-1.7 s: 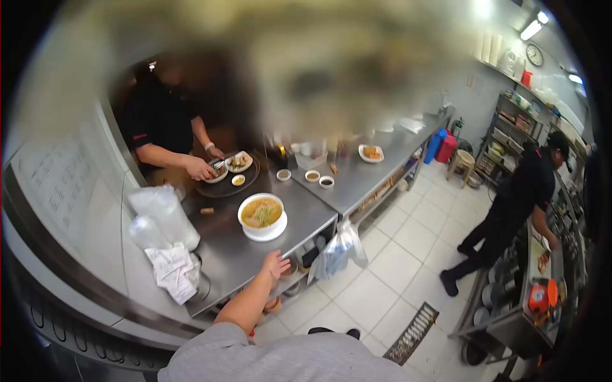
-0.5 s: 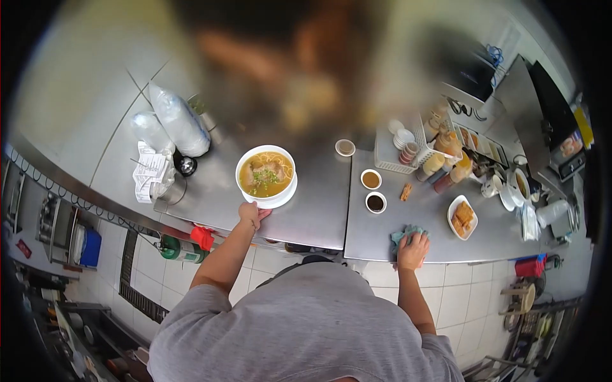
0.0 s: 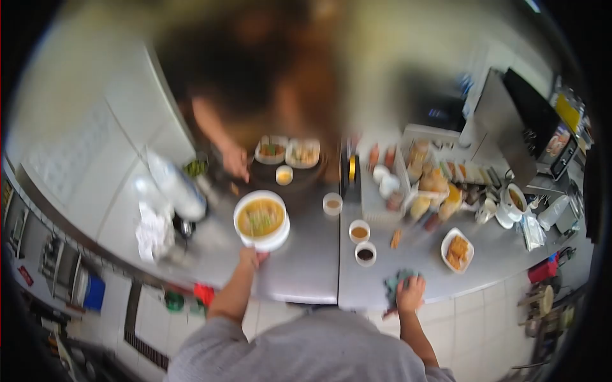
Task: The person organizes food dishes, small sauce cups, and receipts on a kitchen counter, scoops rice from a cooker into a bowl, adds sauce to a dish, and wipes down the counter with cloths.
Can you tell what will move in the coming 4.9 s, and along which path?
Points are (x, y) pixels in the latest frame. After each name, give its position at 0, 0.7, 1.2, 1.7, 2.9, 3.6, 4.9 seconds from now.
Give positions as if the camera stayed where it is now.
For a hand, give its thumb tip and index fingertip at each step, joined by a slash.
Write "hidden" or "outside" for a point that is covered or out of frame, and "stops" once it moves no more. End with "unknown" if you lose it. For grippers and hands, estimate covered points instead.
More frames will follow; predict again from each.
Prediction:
green cloth: (399, 282) (479, 270) (489, 250) stops
pink cloth: (390, 311) (457, 302) (502, 270) (494, 272) stops
left hand: (253, 243)/(257, 241) (332, 259)/(331, 253) (380, 287)/(379, 284) (378, 297)/(374, 297) (386, 269)/(386, 268) (383, 261)/(363, 242) (370, 254)/(349, 232)
right hand: (403, 282)/(409, 280) (500, 265)/(503, 267) (492, 257)/(497, 250) (469, 273)/(468, 270) (470, 217)/(473, 215) (435, 218)/(444, 207) (442, 218)/(450, 207)

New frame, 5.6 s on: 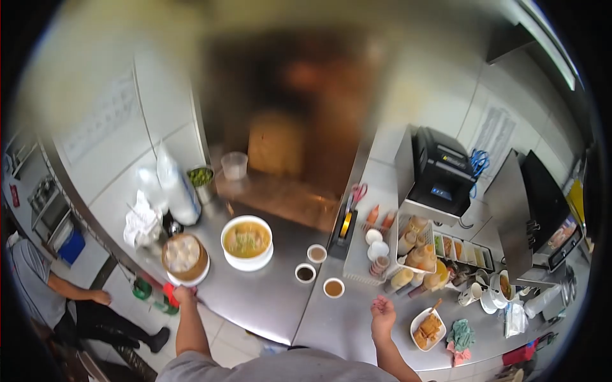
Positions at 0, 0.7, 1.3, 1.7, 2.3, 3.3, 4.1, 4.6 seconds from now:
bamboo steamer of dumplings on plate: (184, 257) (177, 282) (247, 336) (328, 362) (346, 354) (356, 335) (352, 336) (342, 334)
left hand: (182, 282)/(180, 278) (163, 292)/(174, 286) (217, 328)/(226, 321) (281, 352)/(292, 347) (301, 359)/(309, 354) (320, 343)/(317, 334) (322, 337)/(320, 329) (310, 339)/(306, 331)
right hand: (373, 308)/(378, 298) (352, 304)/(356, 298) (396, 318)/(397, 314) (414, 325)/(415, 321) (406, 311)/(407, 304) (420, 291)/(434, 280) (394, 320)/(392, 319) (410, 302)/(422, 288)

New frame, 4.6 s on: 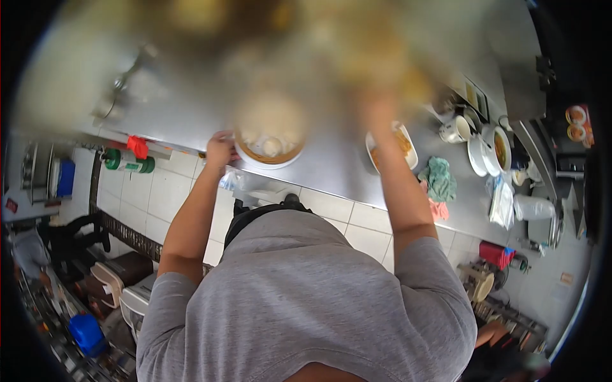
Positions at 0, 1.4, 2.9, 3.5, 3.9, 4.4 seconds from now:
bamboo steamer of dumplings on plate: (271, 134) (272, 123) (265, 132) (201, 132) (169, 80) (194, 27)
wooden clothespin: hidden hidden (307, 146) (225, 12) stops
left hand: (232, 141)/(230, 133) (269, 187)/(277, 182) (235, 125)/(238, 129) (172, 138)/(182, 140) (150, 87)/(158, 90) (179, 33)/(186, 39)
right hand: (357, 94)/(376, 80) (295, 199)/(298, 196) (314, 147)/(318, 148) (234, 147)/(233, 149) (195, 103)/(201, 101) (320, 160)/(325, 157)

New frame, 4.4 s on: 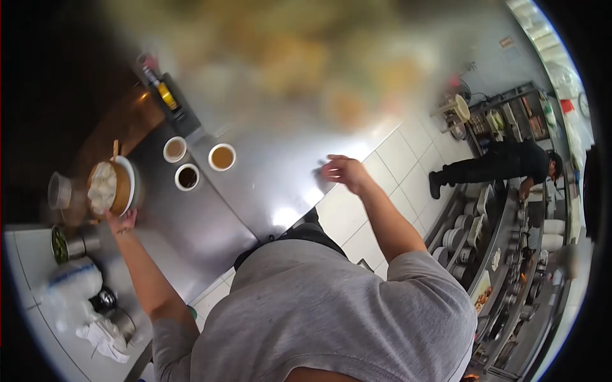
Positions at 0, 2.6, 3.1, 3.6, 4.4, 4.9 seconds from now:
pink cloth: hidden (383, 121) (389, 184) (404, 167) (310, 173) (281, 174)
left hand: (105, 206)/(114, 204) (208, 210)/(197, 195) (412, 165)/(409, 149) (412, 173)/(410, 158) (294, 209)/(294, 197) (272, 207)/(261, 192)
right hand: (332, 163)/(327, 157) (364, 135)/(364, 134) (424, 167)/(426, 169) (450, 159)/(449, 156) (360, 166)/(360, 166) (295, 185)/(284, 163)

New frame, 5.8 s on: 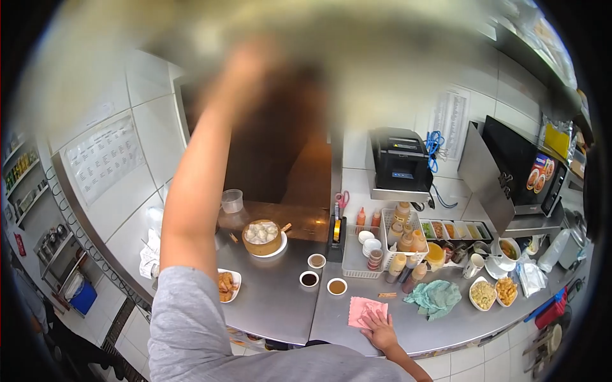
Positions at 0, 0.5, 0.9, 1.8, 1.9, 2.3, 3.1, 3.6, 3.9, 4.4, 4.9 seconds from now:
white paper receipt: hidden hidden (413, 336) (404, 322) (403, 322) (417, 321) stops
left hand: (273, 53)/(271, 38) (346, 111)/(351, 102) (406, 340)/(420, 325) (396, 329)/(405, 315) (401, 328)/(409, 316) (422, 318)/(419, 304) (465, 286)/(465, 281) (473, 303)/(468, 299) (474, 304)/(469, 301) (473, 309)/(467, 305) (481, 306)/(482, 311)
right hand: (361, 332)/(364, 318) (371, 331)/(378, 316) (439, 354)/(446, 350) (492, 288)/(497, 283) (492, 277)/(495, 270) (490, 244)/(490, 238) (502, 291)/(500, 285) (497, 304)/(496, 295) (497, 305)/(496, 295) (494, 305)/(493, 296) (499, 302)/(497, 296)

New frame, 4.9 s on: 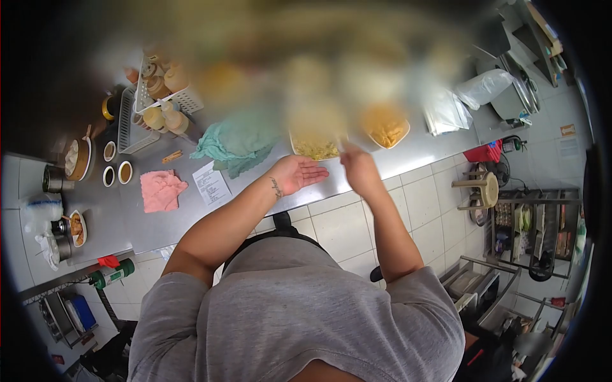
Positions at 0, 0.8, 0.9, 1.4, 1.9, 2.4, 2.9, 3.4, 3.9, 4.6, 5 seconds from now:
white dish of fried rice: (317, 136) (314, 135) (306, 147) (114, 224) (91, 231) stops
white paper receipt: (212, 184) (212, 184) (212, 184) (212, 184) (212, 184) (195, 197) (194, 195) (185, 201) (203, 193) (203, 192) hidden
white paper receipt: hidden hidden hidden hidden hidden hidden hidden hidden (144, 238) (181, 218) (179, 225)
left hand: (311, 157)/(320, 162) (302, 157)/(300, 146) (288, 168)/(289, 157) (120, 250)/(119, 238) (100, 239)/(102, 235) unknown
right hand: (345, 155)/(343, 140) (332, 115)/(331, 99) (348, 121)/(348, 106) (212, 162)/(210, 149) (175, 211)/(166, 196) (152, 222)/(141, 210) (176, 235)/(171, 224) (175, 228)/(168, 217) (217, 213)/(214, 200) (216, 203)/(215, 188) (164, 164)/(160, 157)

